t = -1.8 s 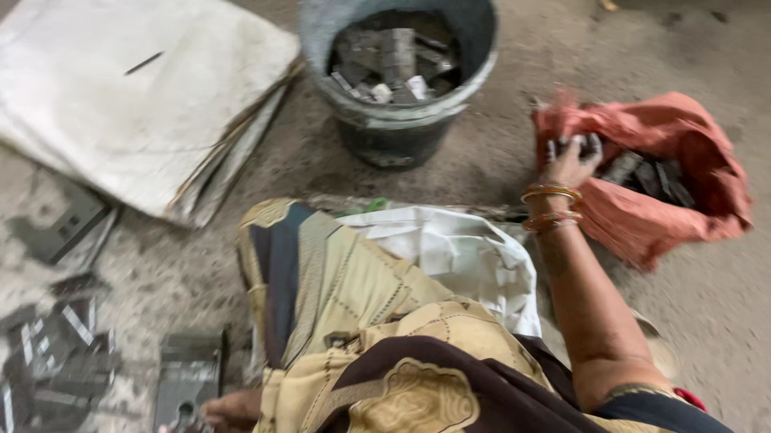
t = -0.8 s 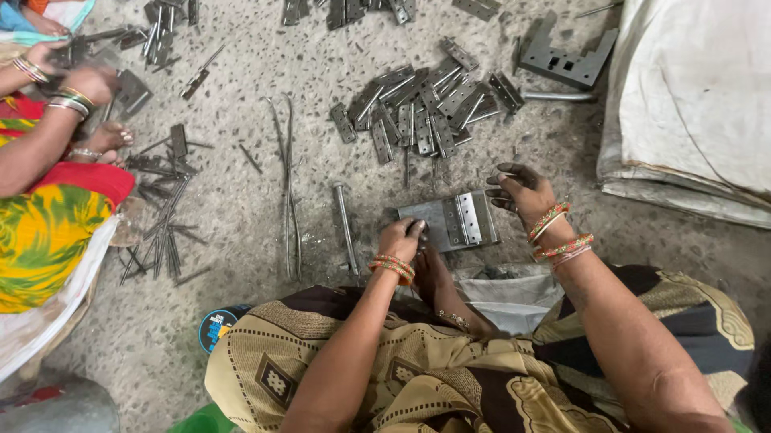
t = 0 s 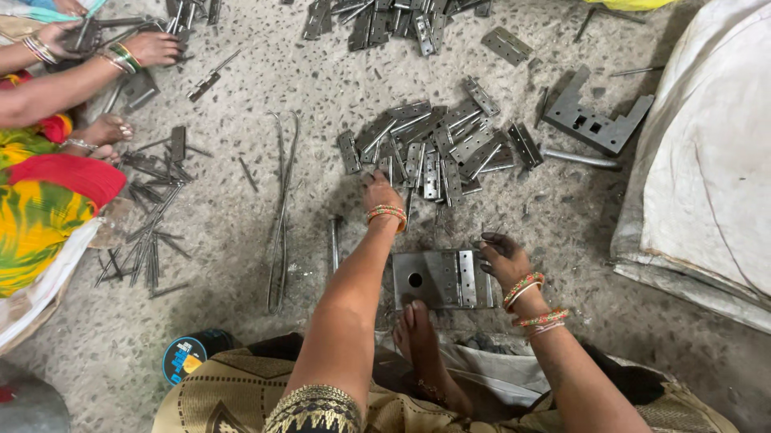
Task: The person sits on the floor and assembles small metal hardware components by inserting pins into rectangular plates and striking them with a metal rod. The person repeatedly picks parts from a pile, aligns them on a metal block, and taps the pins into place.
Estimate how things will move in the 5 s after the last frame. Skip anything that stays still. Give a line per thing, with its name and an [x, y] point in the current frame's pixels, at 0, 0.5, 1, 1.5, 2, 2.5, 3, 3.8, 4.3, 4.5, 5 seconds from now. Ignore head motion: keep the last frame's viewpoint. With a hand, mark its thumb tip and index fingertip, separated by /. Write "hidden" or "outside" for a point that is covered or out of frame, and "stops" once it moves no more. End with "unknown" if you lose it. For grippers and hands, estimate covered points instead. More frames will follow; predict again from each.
stack of steel hinges: [470, 278] [470, 278] [470, 278] [461, 276] [459, 272] [461, 276] [461, 276] [461, 276] [456, 253] [472, 252] [464, 254]
grey steel hinge: [385, 168] [370, 199] [426, 230] [454, 266] [459, 269] hidden hidden hidden hidden hidden hidden
grey steel hinge: [431, 176] [431, 176] [431, 176] [431, 176] [431, 176] [431, 176] [432, 170] [411, 242] hidden hidden hidden
left hand: [395, 188]/[378, 169] [368, 217]/[359, 212] [425, 246]/[414, 227] [441, 268]/[437, 255] [436, 255]/[428, 244] [462, 200]/[440, 177] [444, 201]/[433, 179] [407, 250]/[395, 228] [445, 254]/[437, 236] [472, 256]/[462, 237] [446, 247]/[443, 245]
right hand: [481, 243]/[481, 235] [467, 243]/[469, 236] [453, 235]/[456, 226] [451, 256]/[461, 240] [462, 260]/[480, 240] [470, 241]/[480, 231] [465, 237]/[472, 227] [470, 229]/[467, 219] [459, 225]/[462, 216] [474, 217]/[478, 205] [470, 225]/[473, 221]

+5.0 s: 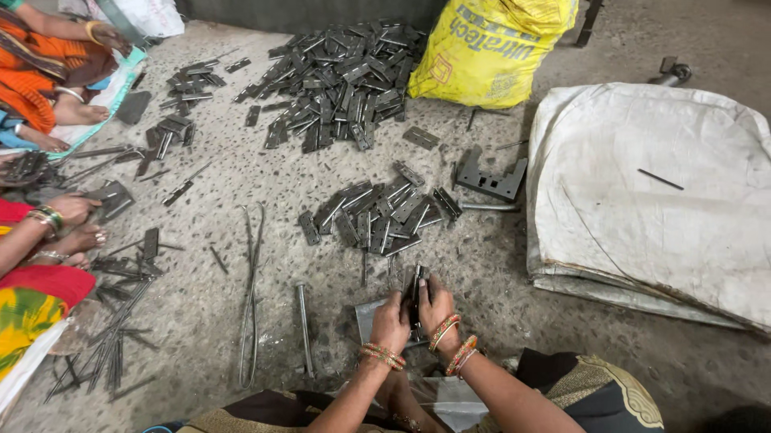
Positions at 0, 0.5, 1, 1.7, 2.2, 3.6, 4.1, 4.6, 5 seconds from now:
stack of steel hinges: [417, 296] [418, 300] [411, 312] [429, 323] stops
dark steel hinge: [447, 203] [447, 203] [447, 203] [447, 203] [452, 202] [425, 266] [436, 277] [438, 288] [436, 286]
left hand: [406, 301]/[403, 300] [414, 298]/[412, 295] [406, 330]/[401, 315] [423, 339]/[412, 320] [434, 332]/[421, 318] [454, 278]/[438, 266] [465, 295]/[450, 283] [468, 306]/[453, 294] [465, 302]/[454, 288]
right hand: [422, 277]/[425, 274] [424, 273]/[426, 268] [410, 298]/[417, 288] [442, 271]/[448, 261] [455, 203]/[460, 186] [434, 258]/[431, 256] [450, 267]/[443, 264] [451, 281]/[443, 272] [453, 281]/[446, 270]

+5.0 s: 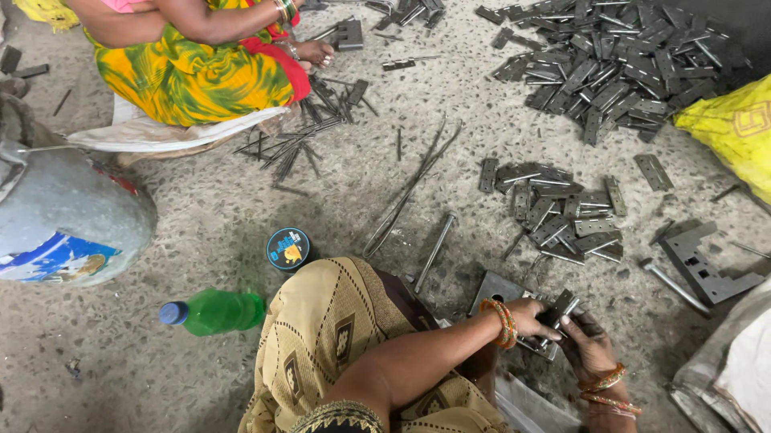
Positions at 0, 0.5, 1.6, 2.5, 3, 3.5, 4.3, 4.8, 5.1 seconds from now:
stack of steel hinges: [541, 342] [541, 342] [541, 342] [541, 342] [533, 321] [538, 326] [547, 336] [557, 333] [554, 326]
dark steel hinge: [559, 310] [550, 309] [543, 306] [524, 309] hidden hidden hidden hidden hidden
left hand: [571, 344]/[562, 323] [559, 343]/[553, 317] [520, 321]/[515, 299] [505, 325]/[494, 298] [498, 330]/[496, 301] [498, 325]/[494, 307] [521, 337]/[522, 320] [522, 338]/[516, 297] [513, 330]/[510, 296]
right hand: [565, 317]/[564, 302] [552, 318]/[553, 301] [530, 305]/[544, 309] [519, 310]/[529, 299] [566, 317]/[563, 317] [557, 307]/[547, 322] [526, 317]/[567, 339] [532, 317]/[555, 322] [525, 317]/[551, 317]

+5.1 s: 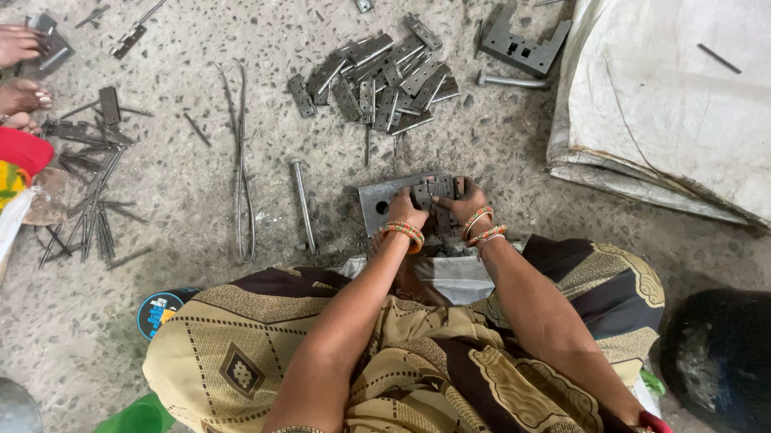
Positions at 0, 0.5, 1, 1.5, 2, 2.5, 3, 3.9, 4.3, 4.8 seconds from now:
long steel bolt: [304, 206] [304, 206] [304, 206] [304, 206] [304, 206] [296, 193] [262, 91] [411, 187] [376, 135] [407, 160]
stack of steel hinges: [438, 192] [423, 184] [421, 192] [425, 188] [426, 186] [424, 185] stops
left hand: [431, 208]/[411, 183] [415, 197]/[400, 178] [413, 204]/[407, 182] [414, 202]/[407, 174] [311, 217]/[298, 218] [310, 200]/[305, 206] [287, 156]/[294, 143] [384, 208]/[381, 198] [365, 195]/[365, 184] [382, 201]/[379, 195]
right hand: [428, 194]/[449, 176] [419, 192]/[424, 170] [411, 204]/[409, 177] [414, 194]/[416, 171] [416, 190]/[420, 167] [409, 191]/[414, 169] [399, 197]/[404, 176] stops

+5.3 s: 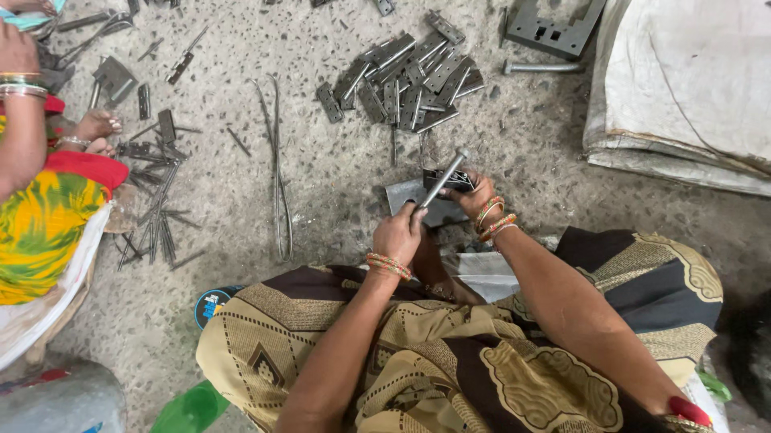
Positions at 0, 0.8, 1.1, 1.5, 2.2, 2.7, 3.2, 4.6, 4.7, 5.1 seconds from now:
long steel bolt: [438, 185] [431, 163] [437, 180] [459, 184] [443, 186] [429, 181] [437, 181] [436, 168] [431, 158] [426, 164]
left hand: [424, 207]/[418, 208] [420, 202]/[416, 198] [424, 204]/[418, 205] [440, 211]/[433, 207] [428, 208]/[421, 207] [415, 204]/[409, 200] [423, 203]/[417, 203] [423, 203]/[419, 201] [421, 202]/[417, 199] [416, 199]/[413, 199]

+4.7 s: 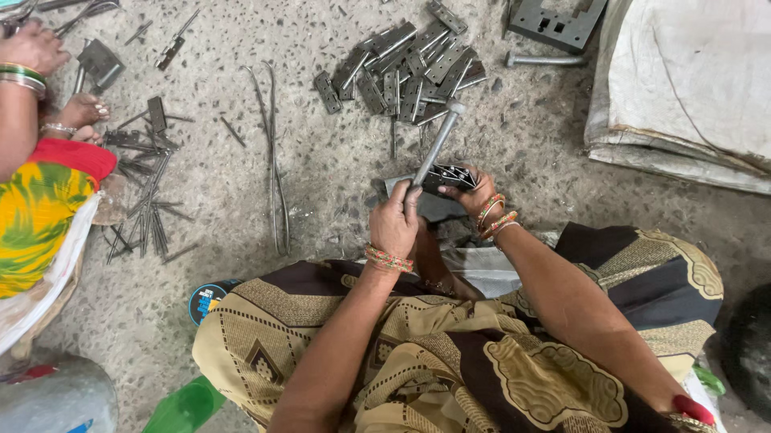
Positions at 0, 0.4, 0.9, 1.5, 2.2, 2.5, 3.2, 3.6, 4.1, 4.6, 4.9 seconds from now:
long steel bolt: [434, 152] [429, 158] [410, 169] [359, 182] [346, 192] stops
stack of steel hinges: [449, 179] [451, 181] [450, 180] [451, 179] [459, 179] [453, 188] [502, 200] [641, 243] outside hidden hidden
left hand: [420, 195]/[416, 192] [415, 192]/[412, 193] [397, 189]/[397, 191] [373, 190]/[361, 186] [451, 194]/[441, 174] [449, 196]/[443, 182] [445, 181]/[456, 177] [396, 164]/[413, 174] [396, 165]/[409, 176] [421, 180]/[430, 186] [446, 189]/[444, 197]
right hand: [438, 191]/[443, 171] [439, 191]/[446, 171] [437, 192]/[442, 171] [438, 191]/[442, 168] [445, 191]/[453, 175] [446, 185]/[460, 180] [511, 195]/[506, 186] [660, 249]/[664, 231] outside [620, 199]/[624, 180] [572, 152]/[569, 140]

